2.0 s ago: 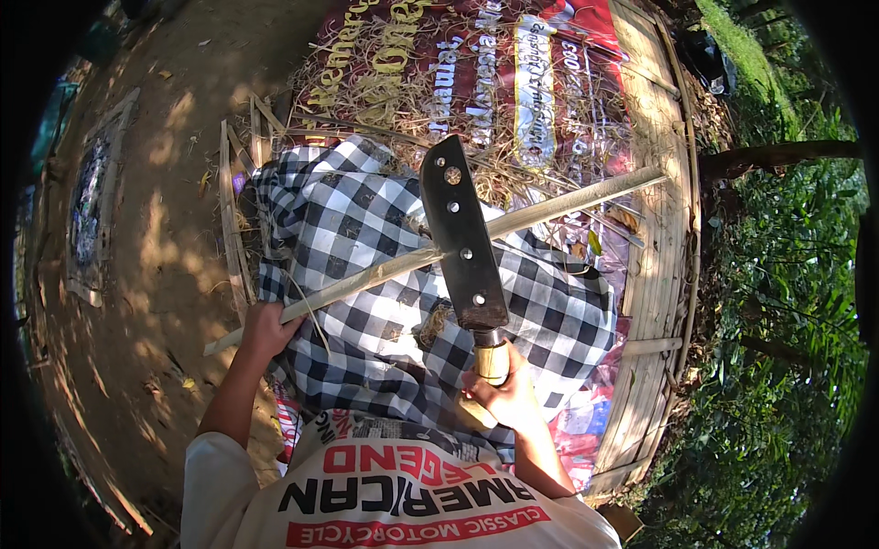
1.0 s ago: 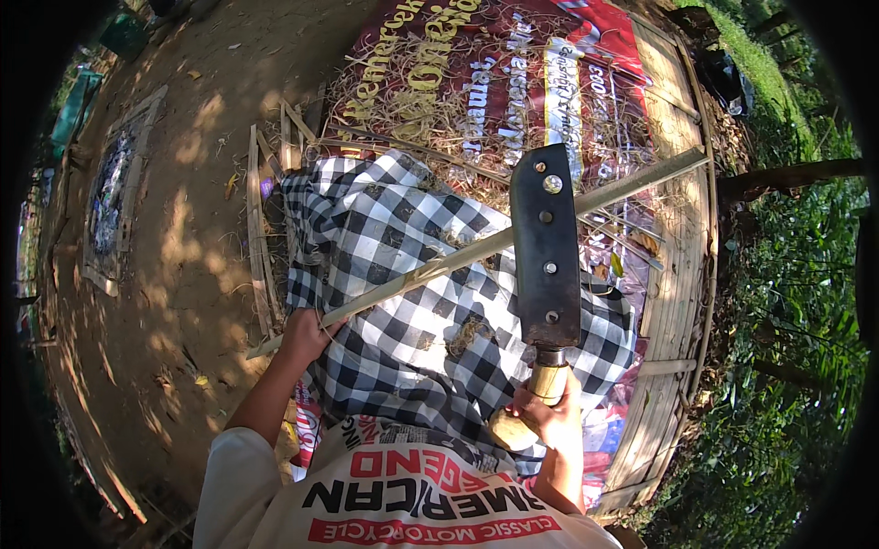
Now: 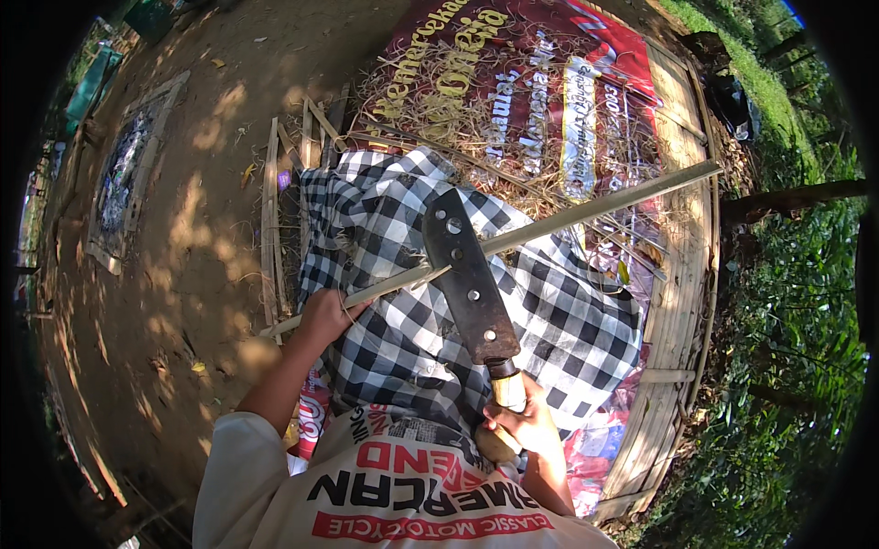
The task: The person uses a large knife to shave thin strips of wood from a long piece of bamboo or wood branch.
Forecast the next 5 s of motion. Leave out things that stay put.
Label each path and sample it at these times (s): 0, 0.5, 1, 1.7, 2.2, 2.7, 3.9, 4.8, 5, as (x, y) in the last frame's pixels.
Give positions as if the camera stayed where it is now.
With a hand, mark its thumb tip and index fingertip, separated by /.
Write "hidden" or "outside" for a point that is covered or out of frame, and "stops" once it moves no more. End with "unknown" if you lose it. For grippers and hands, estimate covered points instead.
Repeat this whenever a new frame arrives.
large knife with wooden handle: (479, 310) (492, 310) (485, 317) (486, 309) (582, 295) (621, 306) (636, 303) (641, 282) (538, 262)
long bamboo strip: (489, 246) (454, 260) (505, 241) (496, 246) (505, 222) (511, 13) (493, 292) (480, 240) (458, 229)
left hand: (367, 304)/(340, 312) (377, 299)/(346, 307) (383, 299)/(351, 307) (384, 302)/(357, 306) (427, 273)/(397, 288) (527, 28)/(510, 68) (573, 335)/(565, 328) (344, 274)/(325, 287) (365, 290)/(350, 308)
right hand: (487, 413)/(491, 388) (487, 408)/(485, 381) (484, 415)/(490, 391) (488, 407)/(487, 383) (550, 394)/(551, 366) (571, 386)/(583, 369) (579, 386)/(608, 362) (596, 354)/(615, 341) (539, 361)/(563, 332)

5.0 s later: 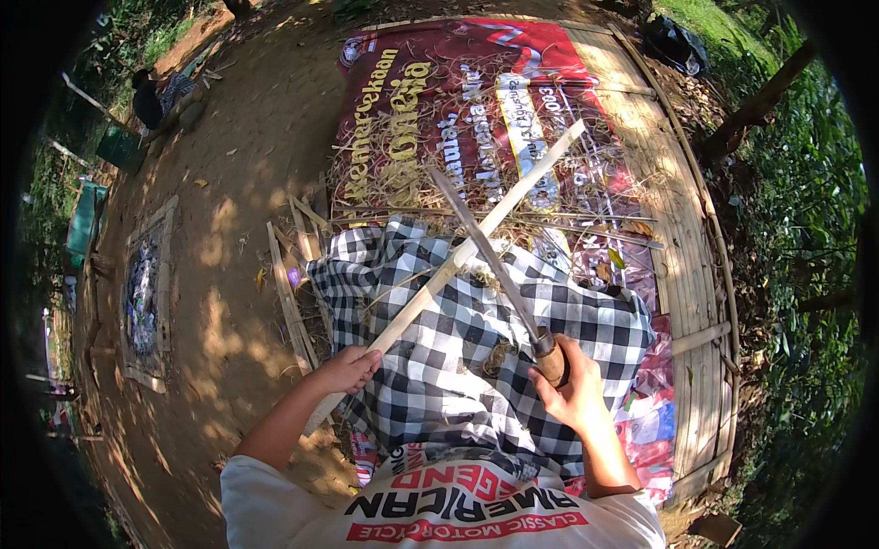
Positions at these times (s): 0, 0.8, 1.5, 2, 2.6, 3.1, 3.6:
large knife with wooden handle: (508, 284) (497, 290) (460, 290) (462, 270) (624, 179) (459, 255) (592, 177)
long bamboo strip: (442, 277) (461, 243) (459, 250) (477, 243) (484, 248) (486, 233) (494, 242)
right hand: (538, 372)/(552, 339) (557, 314)/(557, 303) (539, 312)/(544, 294) (532, 313)/(536, 296) (635, 241)/(642, 237) (537, 288)/(539, 274) (621, 245)/(626, 238)

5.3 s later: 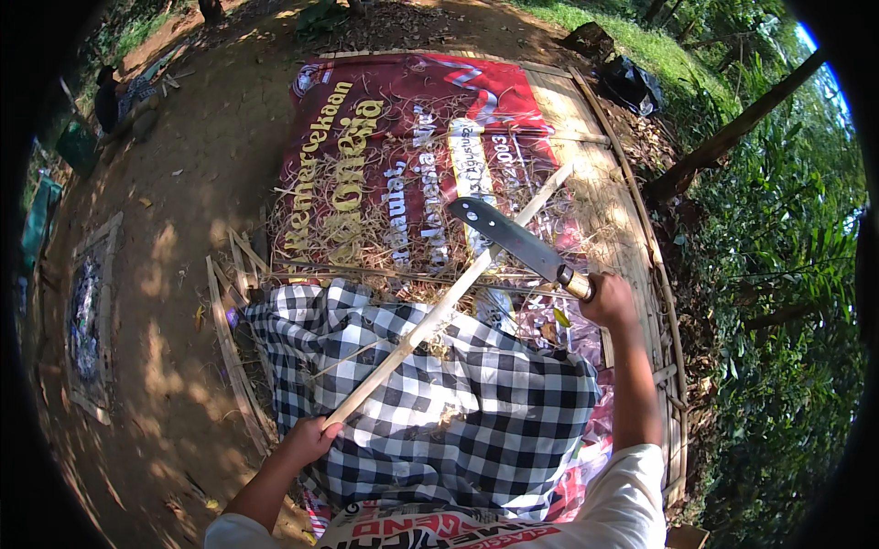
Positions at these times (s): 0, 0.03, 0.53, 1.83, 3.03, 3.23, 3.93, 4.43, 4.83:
large knife with wooden handle: (530, 250) (525, 248) (546, 237) (650, 253) (479, 292) (527, 251) (496, 264) (701, 309) (659, 346)
long bamboo strip: (448, 301) (445, 299) (455, 309) (443, 249) (428, 316) (439, 314) (449, 314) (440, 309) (429, 330)
right hand: (584, 298)/(588, 291) (578, 300)/(583, 292) (587, 283)/(592, 276) (643, 304)/(650, 307) (538, 326)/(546, 314) (559, 314)/(567, 305) (556, 321)/(559, 307) (677, 335)/(674, 339) (634, 397)/(638, 388)

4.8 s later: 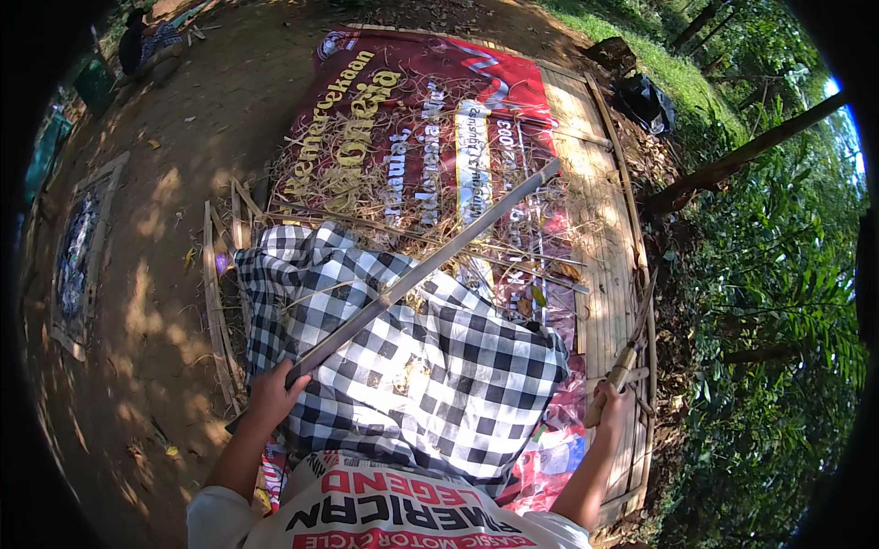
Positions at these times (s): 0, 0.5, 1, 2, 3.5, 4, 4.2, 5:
large knife with wooden handle: (635, 338) (456, 292) (409, 323) (469, 283) (577, 265) (582, 264) (520, 297) (650, 304)
long bamboo strip: (409, 281) (406, 288) (421, 300) (424, 302) (441, 309) (439, 309) (442, 307) (423, 279)
right hand: (604, 385)/(609, 378) (485, 381)/(497, 352) (464, 387)/(481, 356) (499, 356)/(525, 329) (585, 324)/(604, 316) (587, 332)/(606, 322) (569, 349)/(586, 327) (635, 350)/(647, 352)

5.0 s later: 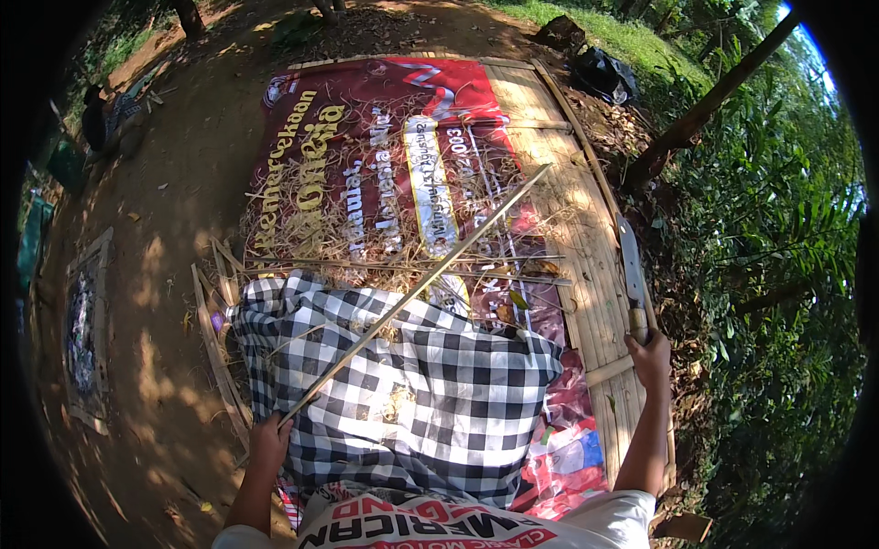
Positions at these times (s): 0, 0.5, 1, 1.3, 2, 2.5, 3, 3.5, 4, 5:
large knife with wooden handle: (635, 285) (511, 247) (420, 296) (437, 284) (500, 268) (364, 299) (356, 327) (377, 333) (520, 249) (478, 265)
long bamboo strip: (398, 306) (376, 303) (325, 276) (331, 273) (361, 273) (376, 269) (379, 289) (391, 298) (385, 296) (394, 282)
left hand: (289, 421)/(280, 424) (295, 436)/(281, 431) (292, 421)/(285, 420) (292, 419)/(283, 418) (291, 408)/(283, 404) (297, 403)/(286, 407) stops
right hand: (626, 337)/(641, 335) (493, 328)/(497, 315) (434, 368)/(433, 348) (441, 355)/(442, 343) (456, 337)/(468, 314) (416, 369)/(423, 345) (408, 377)/(431, 351) (435, 373)/(458, 343) (532, 323)/(549, 306) (471, 362)/(474, 349)

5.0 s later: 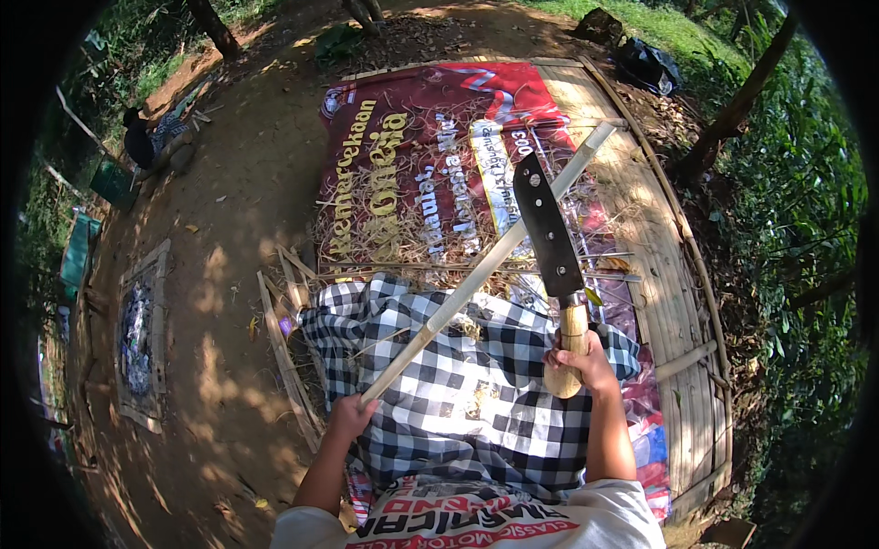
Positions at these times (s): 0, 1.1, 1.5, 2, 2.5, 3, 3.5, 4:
large knife with wooden handle: (559, 264) (521, 289) (534, 286) (511, 318) (507, 322) (499, 330) (489, 334) (484, 333)
long bamboo strip: (472, 283) (468, 288) (469, 291) (462, 297) (459, 303) (483, 268) (467, 263) (469, 272)
right hand: (554, 356)/(556, 344) (537, 362)/(541, 355) (542, 366)/(547, 362) (541, 388)/(545, 383) (533, 396)/(538, 386) (526, 401)/(532, 395) (519, 404)/(523, 397) (518, 400)/(521, 395)

